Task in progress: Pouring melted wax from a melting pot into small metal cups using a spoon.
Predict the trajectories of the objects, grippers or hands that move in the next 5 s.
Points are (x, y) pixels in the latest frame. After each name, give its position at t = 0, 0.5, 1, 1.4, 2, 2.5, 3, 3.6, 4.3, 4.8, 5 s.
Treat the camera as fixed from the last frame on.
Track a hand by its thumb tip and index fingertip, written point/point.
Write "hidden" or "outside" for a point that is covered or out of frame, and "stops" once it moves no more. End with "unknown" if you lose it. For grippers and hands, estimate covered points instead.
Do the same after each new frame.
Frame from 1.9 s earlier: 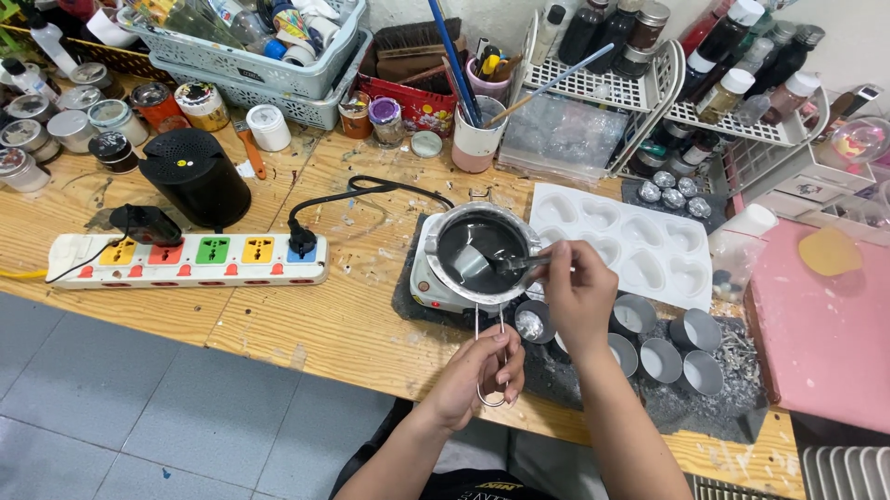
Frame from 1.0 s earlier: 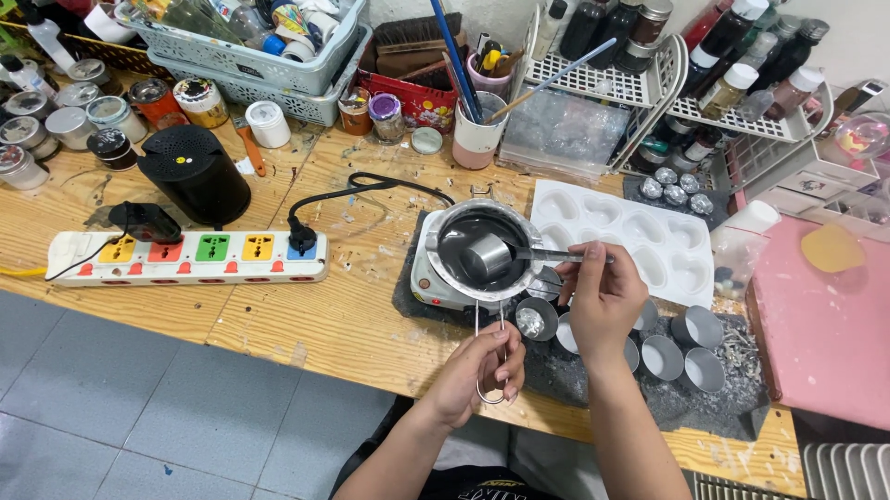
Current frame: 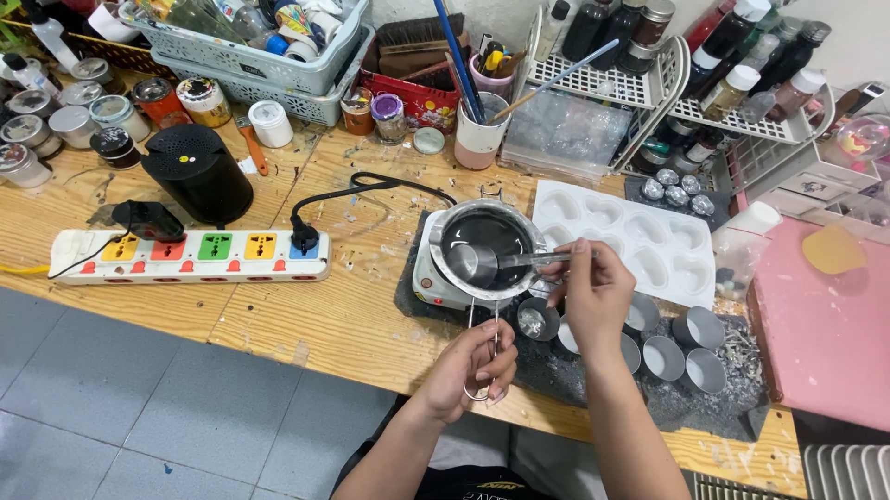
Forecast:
metal spoon: (530, 260) (549, 246) (493, 272) (500, 256) (518, 250) (516, 251) (520, 256) (507, 255) (519, 258) (502, 258) (525, 245)
small metal cup: (471, 262) (474, 256) (469, 250) (473, 243) (486, 236) (487, 233) hidden hidden hidden hidden hidden
left hand: (490, 323)/(502, 348) (488, 320)/(501, 348) (486, 320)/(501, 346) (485, 319)/(502, 345) (487, 320)/(500, 347) (486, 320)/(500, 346) (486, 320)/(499, 347) (488, 320)/(501, 347) (486, 318)/(499, 345) (471, 308)/(486, 335) (475, 309)/(489, 338)
right hand: (581, 243)/(561, 251) (624, 244)/(602, 248) (508, 307)/(506, 290) (508, 292)/(509, 277) (530, 283)/(531, 271) (526, 282)/(526, 271) (545, 268)/(542, 265) (525, 282)/(523, 271) (531, 284)/(532, 272) (531, 281)/(531, 272) (550, 267)/(548, 258)

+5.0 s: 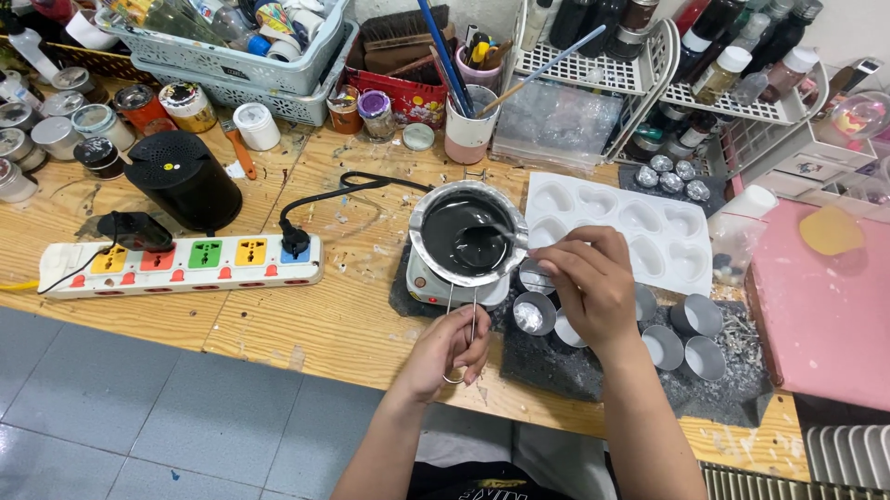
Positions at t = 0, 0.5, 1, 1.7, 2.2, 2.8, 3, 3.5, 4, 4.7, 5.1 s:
metal spoon: (512, 239) (520, 248) (530, 250) (526, 245) (526, 254) (529, 241) (533, 239) (496, 267) (488, 244) (499, 246) (500, 262)
right hand: (538, 260)/(536, 251) (548, 236)/(538, 244) (579, 232)/(558, 242) (559, 268)/(556, 269) (559, 247)/(548, 251) (595, 231)/(571, 238) (600, 236)/(578, 239) (515, 286)/(514, 279) (503, 273)/(502, 260) (508, 280)/(512, 265) (528, 280)/(526, 276)

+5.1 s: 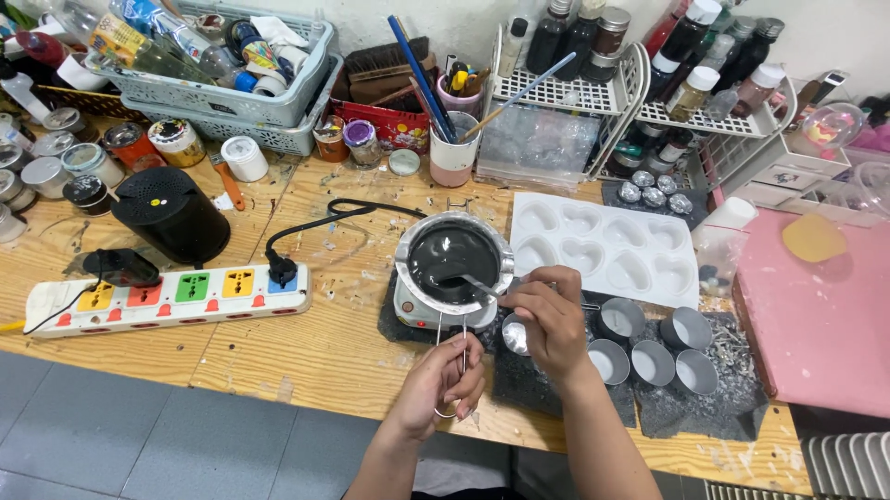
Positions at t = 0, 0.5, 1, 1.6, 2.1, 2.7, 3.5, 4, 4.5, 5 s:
metal spoon: (478, 286) (478, 275) (488, 280) (484, 284) (470, 284) (470, 282) (472, 272) (475, 292) (503, 276) (516, 272)
right hand: (506, 303)/(504, 298) (497, 301)/(496, 289) (507, 309)/(509, 300) (509, 307)/(508, 300) (500, 308)/(496, 300) (493, 310)/(490, 298) (489, 303)/(488, 291) (501, 317)/(500, 308) (534, 268)/(522, 274) (569, 249)/(545, 260)

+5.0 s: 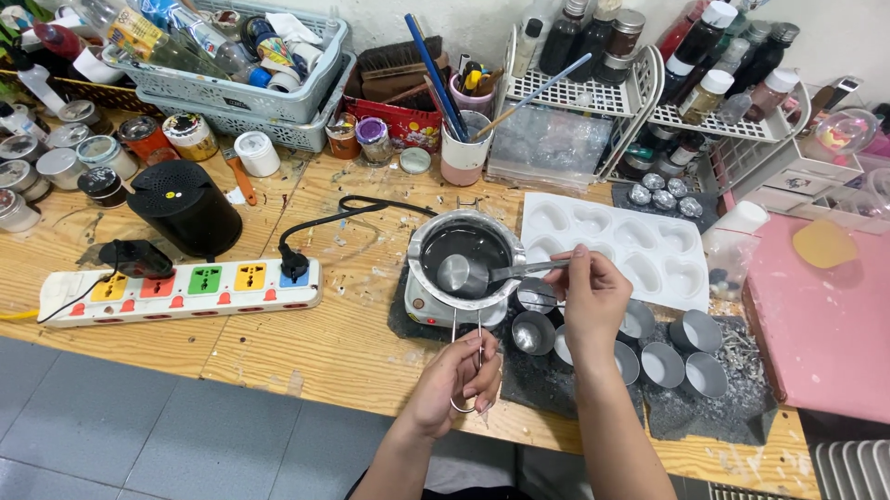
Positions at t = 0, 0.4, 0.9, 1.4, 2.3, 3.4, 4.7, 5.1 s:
metal spoon: (526, 269) (527, 265) (524, 269) (533, 260) (518, 248) (515, 257) stops
metal tweezers: (548, 299) (548, 299) (548, 299) (548, 299) (548, 299) (575, 271) (510, 268) (505, 275)
right hand: (580, 247)/(555, 258) (570, 248)/(551, 257) (557, 248)/(546, 260) (584, 239)/(568, 249) (555, 252)/(547, 250) (586, 289)/(589, 279) (488, 265)/(491, 248) (511, 303)/(503, 288)

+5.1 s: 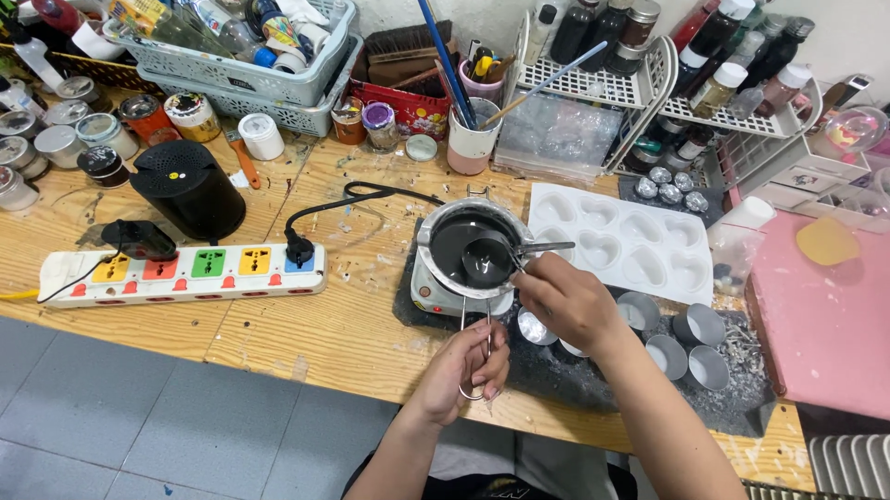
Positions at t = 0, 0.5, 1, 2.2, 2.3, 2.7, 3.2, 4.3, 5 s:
metal tweezers: (517, 264) (525, 285) (537, 257) (527, 265) (533, 265) (533, 268) (518, 267) (542, 234) (537, 237)
right hand: (522, 292)/(516, 277) (539, 318)/(524, 308) (528, 261)/(532, 246) (518, 270)/(519, 255) (525, 267)/(522, 254) (525, 270)/(524, 259) (507, 271)/(507, 256) (532, 233)/(534, 220) (526, 245)/(526, 229)

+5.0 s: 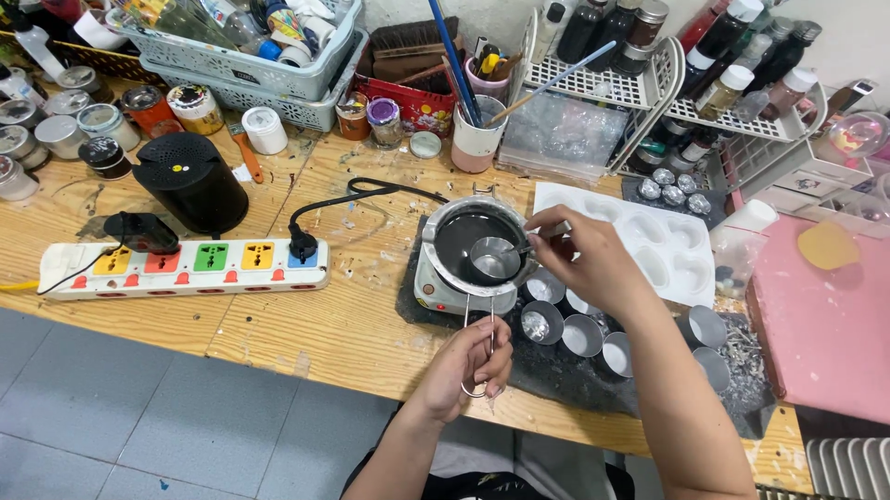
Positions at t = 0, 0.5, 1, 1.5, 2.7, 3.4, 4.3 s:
small metal cup: (494, 258) (487, 258) (497, 265) (498, 270) (504, 271) (505, 270) (606, 276)
metal tweezers: (542, 235) (525, 277) (536, 292) (539, 298) (546, 305) (548, 304) (689, 276)
right hand: (532, 243)/(532, 227) (541, 304)/(522, 294) (543, 325)/(545, 327) (542, 329)/(547, 329) (547, 329)/(552, 329) (545, 330)/(555, 330) (688, 271)/(697, 265)

